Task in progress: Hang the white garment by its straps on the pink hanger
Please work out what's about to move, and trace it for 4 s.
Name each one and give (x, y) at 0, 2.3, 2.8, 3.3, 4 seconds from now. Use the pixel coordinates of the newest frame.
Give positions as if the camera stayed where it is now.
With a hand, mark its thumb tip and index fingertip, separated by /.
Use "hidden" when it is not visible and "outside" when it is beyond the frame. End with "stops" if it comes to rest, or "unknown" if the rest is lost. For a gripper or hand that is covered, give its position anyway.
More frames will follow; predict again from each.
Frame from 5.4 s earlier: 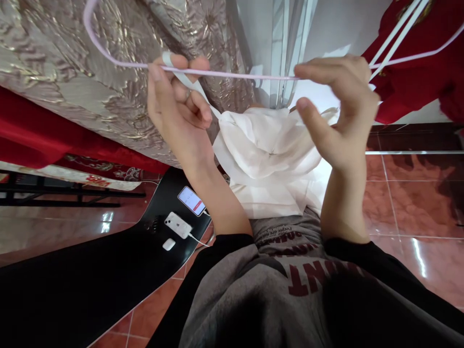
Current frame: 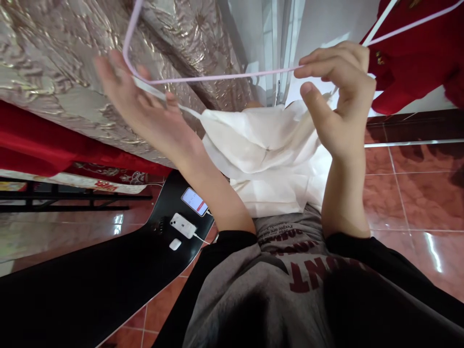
pink clothes hanger: (290, 70) (270, 75) (276, 75) (278, 74) (281, 75)
white garment with straps: (270, 159) (268, 160) (265, 152) (266, 155) (285, 156)
right hand: (307, 91)/(297, 77) (301, 68)/(285, 75) (301, 79)/(290, 84) (294, 85)/(287, 82) outside

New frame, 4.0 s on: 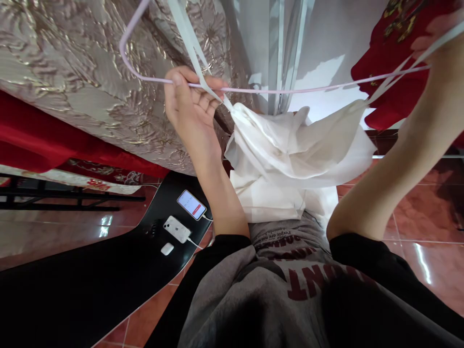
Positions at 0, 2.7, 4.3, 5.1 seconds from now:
pink clothes hanger: (286, 91) (259, 90) (271, 92) (249, 85)
white garment with straps: (286, 164) (278, 168) (278, 167) (269, 163)
left hand: (174, 75)/(193, 87) (205, 80)/(217, 85) (209, 81)/(223, 89) unknown
right hand: (463, 18)/(448, 9) (368, 91)/(390, 37) (359, 80)/(333, 82) (314, 98)/(300, 99)

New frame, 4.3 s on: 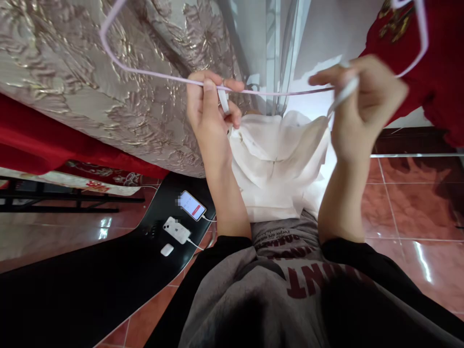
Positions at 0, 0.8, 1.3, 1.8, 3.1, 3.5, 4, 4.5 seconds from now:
pink clothes hanger: (268, 93) (246, 86) (257, 90) (270, 87) (295, 81) (292, 78) (297, 84) (288, 85)
white garment with straps: (276, 166) (267, 162) (265, 158) (269, 161) (280, 165) (270, 165) (274, 167) (278, 164)
right hand: (354, 80)/(328, 83) (310, 98)/(297, 99) (296, 118)/(299, 101) (294, 115)/(296, 101) (404, 24)/outside (287, 103)/(282, 80) (289, 116)/(285, 86) (369, 75)/(403, 22)

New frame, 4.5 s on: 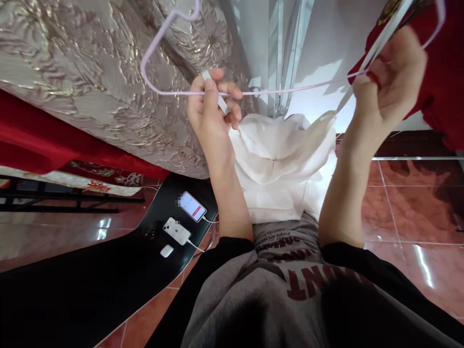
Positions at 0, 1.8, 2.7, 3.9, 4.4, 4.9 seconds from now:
pink clothes hanger: (290, 90) (296, 94) (303, 93) (291, 93) (294, 96) (301, 93)
white garment with straps: (279, 166) (286, 168) (274, 166) (291, 167) (287, 167) (284, 167)
left hand: (210, 81)/(224, 80) (212, 82)/(226, 83) (193, 50)/(190, 23) (184, 85)/(198, 88) (187, 86)/(199, 84) (192, 87)/(204, 86)

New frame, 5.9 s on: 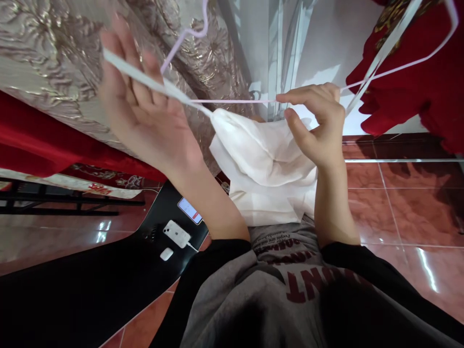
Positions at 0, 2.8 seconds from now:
white garment with straps: (270, 169) (289, 171)
left hand: (108, 41)/(153, 32) (220, 92)/(233, 101)
right hand: (289, 114)/(279, 104) outside

